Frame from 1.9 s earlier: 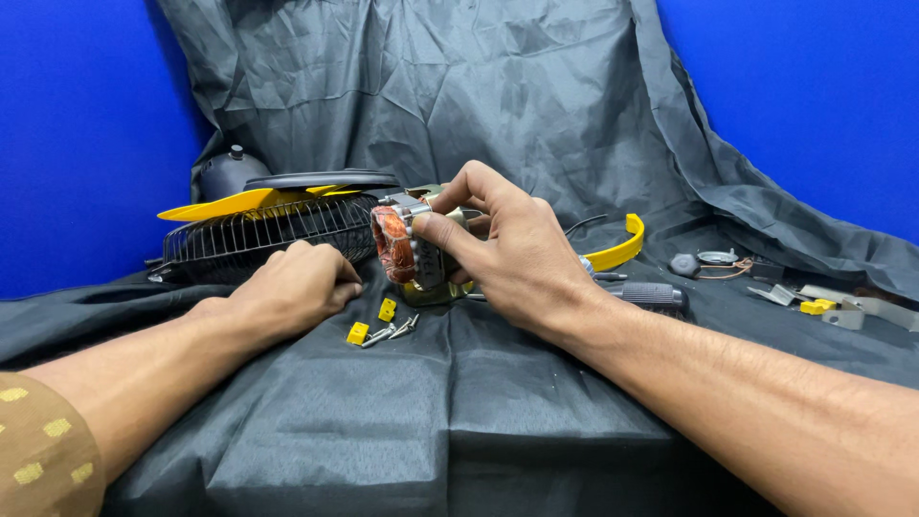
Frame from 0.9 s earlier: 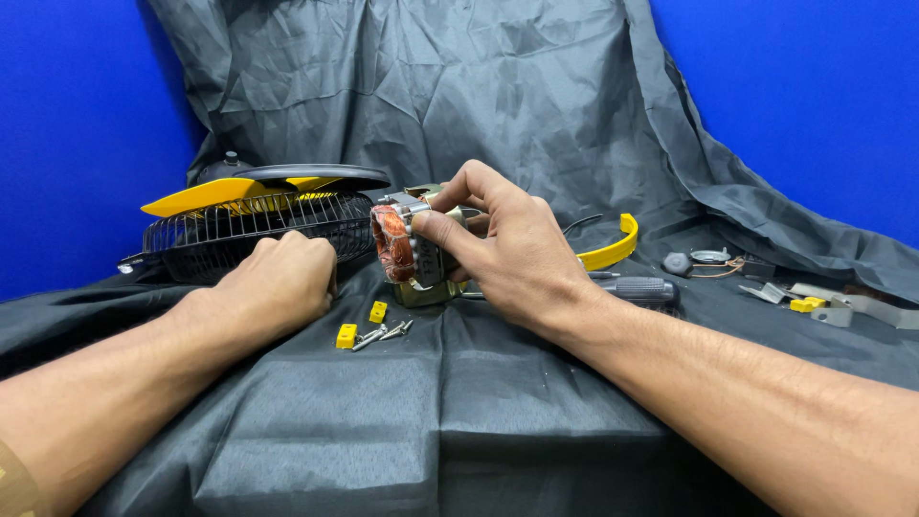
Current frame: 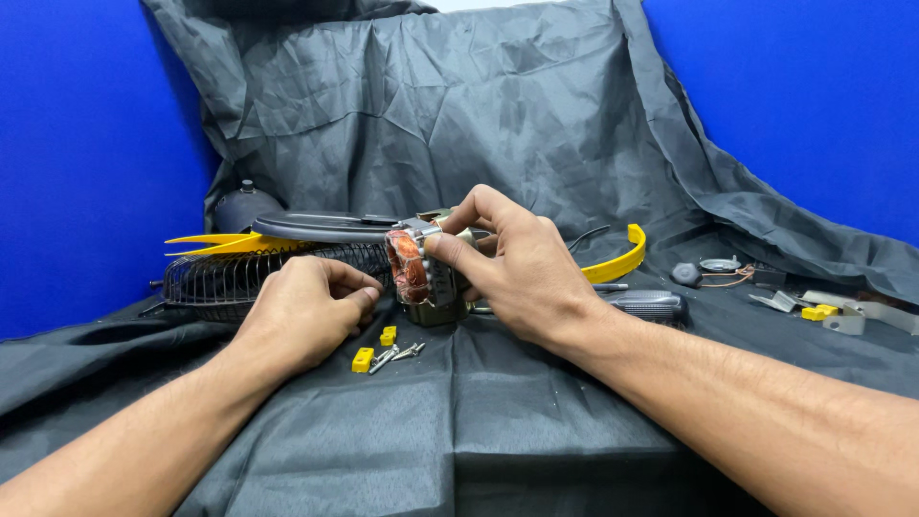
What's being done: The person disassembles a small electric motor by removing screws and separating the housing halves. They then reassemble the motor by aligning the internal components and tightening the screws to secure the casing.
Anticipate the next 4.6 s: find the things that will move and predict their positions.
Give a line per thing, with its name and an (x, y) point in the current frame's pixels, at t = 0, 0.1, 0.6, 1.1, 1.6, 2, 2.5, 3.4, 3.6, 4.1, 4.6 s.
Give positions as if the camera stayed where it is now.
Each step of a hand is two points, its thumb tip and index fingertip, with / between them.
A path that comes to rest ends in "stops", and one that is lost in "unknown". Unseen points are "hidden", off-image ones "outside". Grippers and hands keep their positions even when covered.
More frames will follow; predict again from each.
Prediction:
small metal nut: hidden hidden hidden hidden hidden (355, 336) (388, 248) (417, 242) stops
left hand: (373, 296)/(371, 294) (367, 299)/(363, 298) (365, 321)/(361, 319) (357, 333)/(357, 322) (339, 326)/(336, 311) (358, 337)/(358, 327) (378, 254)/(382, 241) (409, 247)/(384, 160) (412, 249)/(387, 163) (407, 239)/(380, 161) (417, 242)/(381, 165)

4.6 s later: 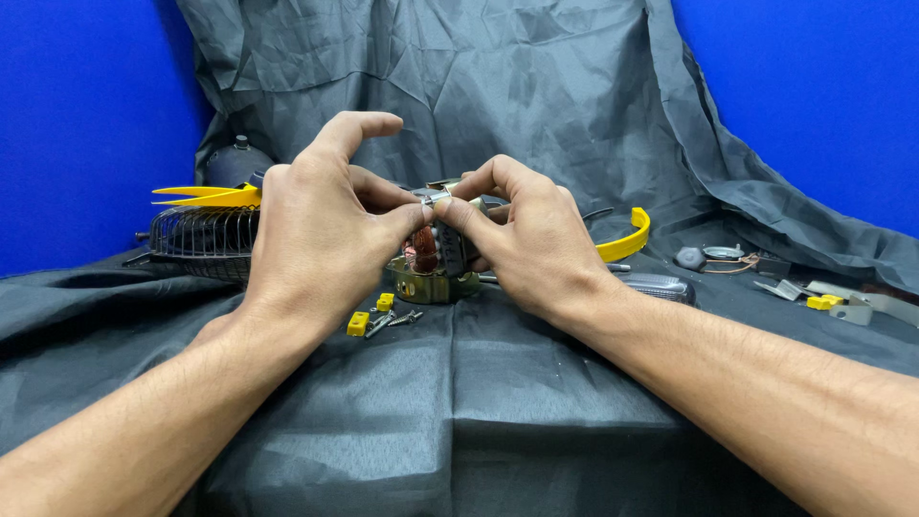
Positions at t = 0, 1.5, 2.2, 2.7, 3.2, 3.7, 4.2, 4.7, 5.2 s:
left hand: (426, 205)/(391, 120) (430, 212)/(404, 142) (424, 208)/(405, 145) (419, 211)/(415, 194) (418, 214)/(419, 196) (421, 213)/(415, 190) (421, 211)/(420, 198) stops

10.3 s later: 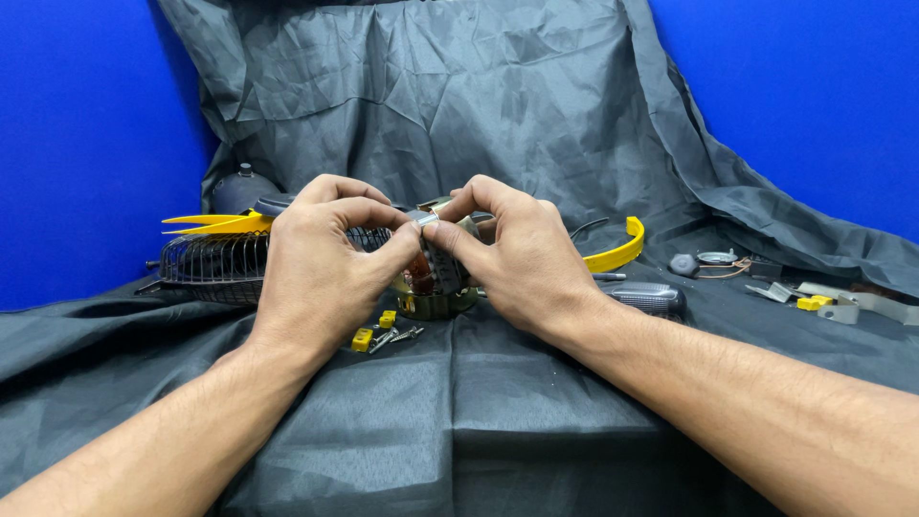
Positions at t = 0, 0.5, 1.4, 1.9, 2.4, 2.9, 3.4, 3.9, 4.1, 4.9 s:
left hand: (415, 232)/(404, 221) (412, 232)/(399, 213) (414, 236)/(408, 214) (408, 231)/(402, 219) (411, 237)/(403, 218) (399, 227)/(390, 201) (398, 221)/(395, 222) (404, 221)/(402, 226) (447, 235)/(391, 237) (440, 233)/(388, 232)
right hand: (430, 228)/(439, 225) (431, 227)/(440, 223) (432, 228)/(442, 225) (432, 227)/(439, 224) (433, 230)/(435, 225) (435, 247)/(425, 227) (431, 247)/(427, 215) (430, 251)/(436, 212) (457, 243)/(424, 212) (463, 246)/(472, 201)

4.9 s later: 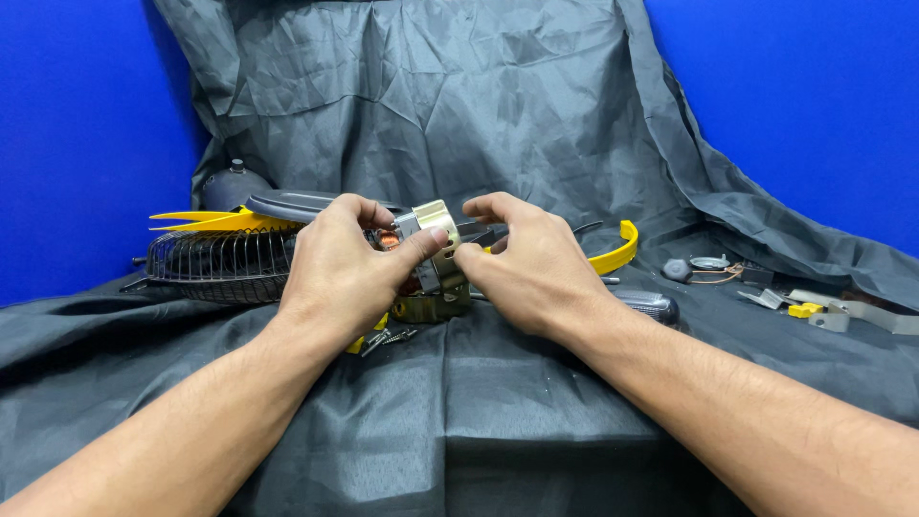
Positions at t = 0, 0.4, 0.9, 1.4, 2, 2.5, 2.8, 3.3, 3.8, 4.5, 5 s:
black-handled screwdriver: (627, 303) (627, 303) (627, 303) (627, 303) (523, 302) (554, 269) (539, 246) (509, 271) (509, 263) (500, 269) (516, 268)
left hand: (443, 235)/(391, 233) (416, 236)/(406, 223) (405, 242)/(390, 210) (413, 247)/(375, 227) (446, 263)/(371, 229) (431, 259)/(372, 226) (430, 258)/(373, 229) (434, 260)/(378, 224) (436, 262)/(369, 223) (426, 261)/(370, 220) (377, 229)/(381, 224)
right hand: (465, 248)/(474, 204) (461, 273)/(469, 238) (448, 276)/(467, 250) (440, 282)/(469, 236) (522, 283)/(541, 265) (570, 289)/(590, 277) (557, 272)/(565, 250) (536, 299)/(548, 271) (529, 288)/(536, 247) (505, 292)/(528, 247) (541, 291)/(544, 259)

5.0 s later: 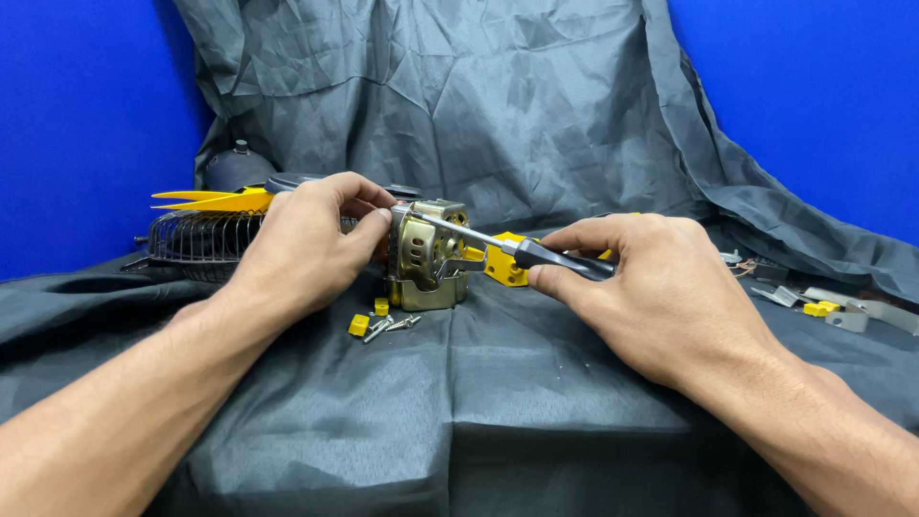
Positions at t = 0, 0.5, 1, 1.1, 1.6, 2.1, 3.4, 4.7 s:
black-handled screwdriver: (526, 253) (527, 255) (537, 249) (536, 250) (535, 258) (538, 265) (540, 263) (565, 228)
right hand: (548, 279)/(551, 247) (545, 284)/(560, 235) (557, 274)/(561, 237) (556, 271)/(557, 236) (556, 286)/(563, 253) (557, 279)/(560, 273) (548, 290)/(562, 261) (572, 240)/(579, 233)

